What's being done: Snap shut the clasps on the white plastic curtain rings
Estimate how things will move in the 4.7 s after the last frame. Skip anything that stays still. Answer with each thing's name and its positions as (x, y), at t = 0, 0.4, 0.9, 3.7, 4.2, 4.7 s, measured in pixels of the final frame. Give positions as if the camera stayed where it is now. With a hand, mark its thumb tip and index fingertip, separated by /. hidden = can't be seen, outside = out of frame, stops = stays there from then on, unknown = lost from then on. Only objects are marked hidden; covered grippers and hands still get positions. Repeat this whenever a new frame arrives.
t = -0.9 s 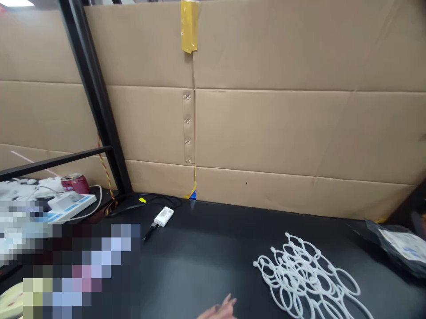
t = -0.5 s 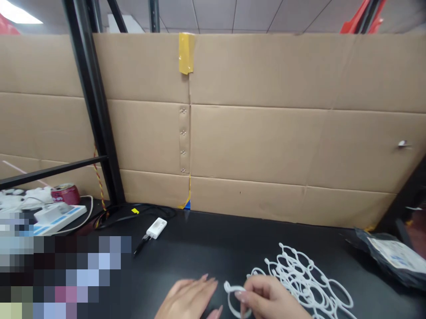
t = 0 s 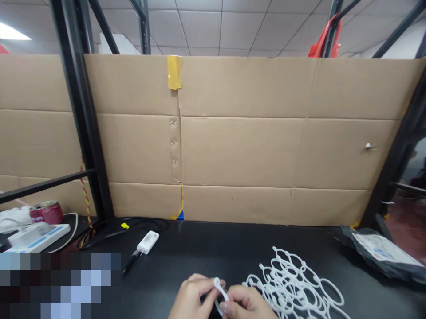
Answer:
white plastic curtain ring: (221, 297) (220, 306) (198, 265) stops
left hand: (218, 288)/(228, 287) (217, 287)/(227, 303) (196, 254)/(200, 259) unknown
right hand: (220, 303)/outside (217, 314)/outside (267, 309)/(269, 285) unknown

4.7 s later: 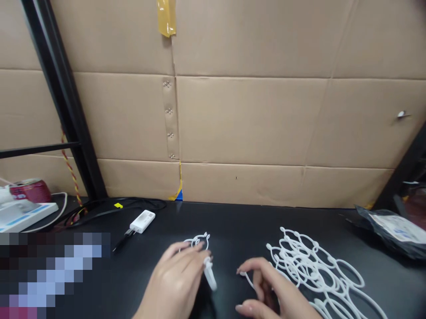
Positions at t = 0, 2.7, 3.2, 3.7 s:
white plastic curtain ring: (210, 274) (184, 246) stops
white plastic curtain ring: hidden (229, 305) (230, 317) (206, 269)
left hand: (200, 264)/(214, 260) (217, 287)/(230, 286) (224, 299)/(233, 297) (209, 262)/(214, 258)

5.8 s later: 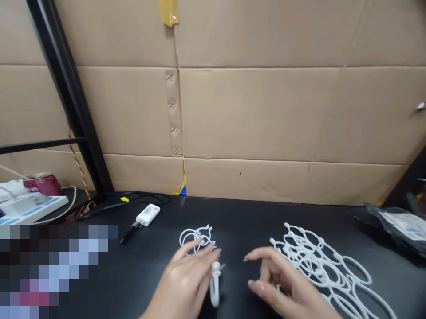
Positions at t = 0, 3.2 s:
right hand: (249, 283)/(244, 268) (258, 273)/(250, 257)

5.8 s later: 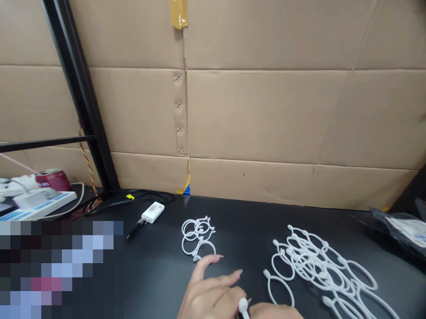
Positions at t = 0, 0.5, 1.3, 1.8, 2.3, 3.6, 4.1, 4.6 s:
white plastic curtain ring: (244, 310) (230, 292) hidden hidden hidden hidden hidden hidden
white plastic curtain ring: (280, 291) (269, 287) (252, 282) (241, 306) (233, 280) (171, 257) stops
white plastic curtain ring: hidden hidden hidden (284, 266) (284, 266) (241, 297) (234, 290) (227, 282)
left hand: (236, 294)/(246, 305) (223, 264)/(233, 265) (241, 300)/(243, 266) (235, 295)/(244, 296) (221, 266)/(231, 267) (241, 292)/(249, 289) unknown

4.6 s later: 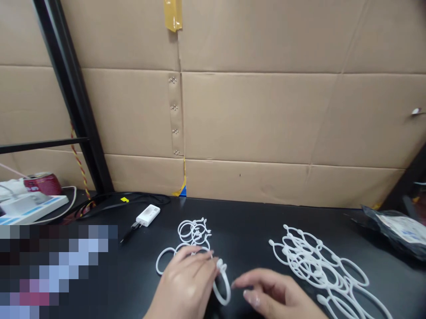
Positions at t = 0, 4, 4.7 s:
left hand: (216, 266)/(226, 267) (201, 240)/(202, 213) (240, 315)/(237, 262)
right hand: (241, 292)/(234, 291) (245, 260)/(249, 271) (244, 268)/(247, 282)

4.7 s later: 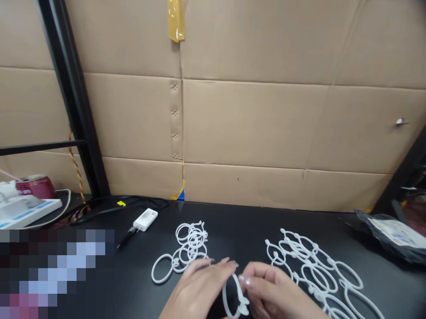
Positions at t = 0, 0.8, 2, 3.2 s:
white plastic curtain ring: (234, 297) (212, 256) stops
white plastic curtain ring: hidden (282, 265) (232, 308) hidden
left hand: outside/(236, 266) (212, 271)/(216, 243) (221, 290)/(231, 301) (169, 256)/(196, 227)
right hand: (243, 273)/(246, 287) (270, 261)/(276, 266) outside (276, 245)/(278, 246)

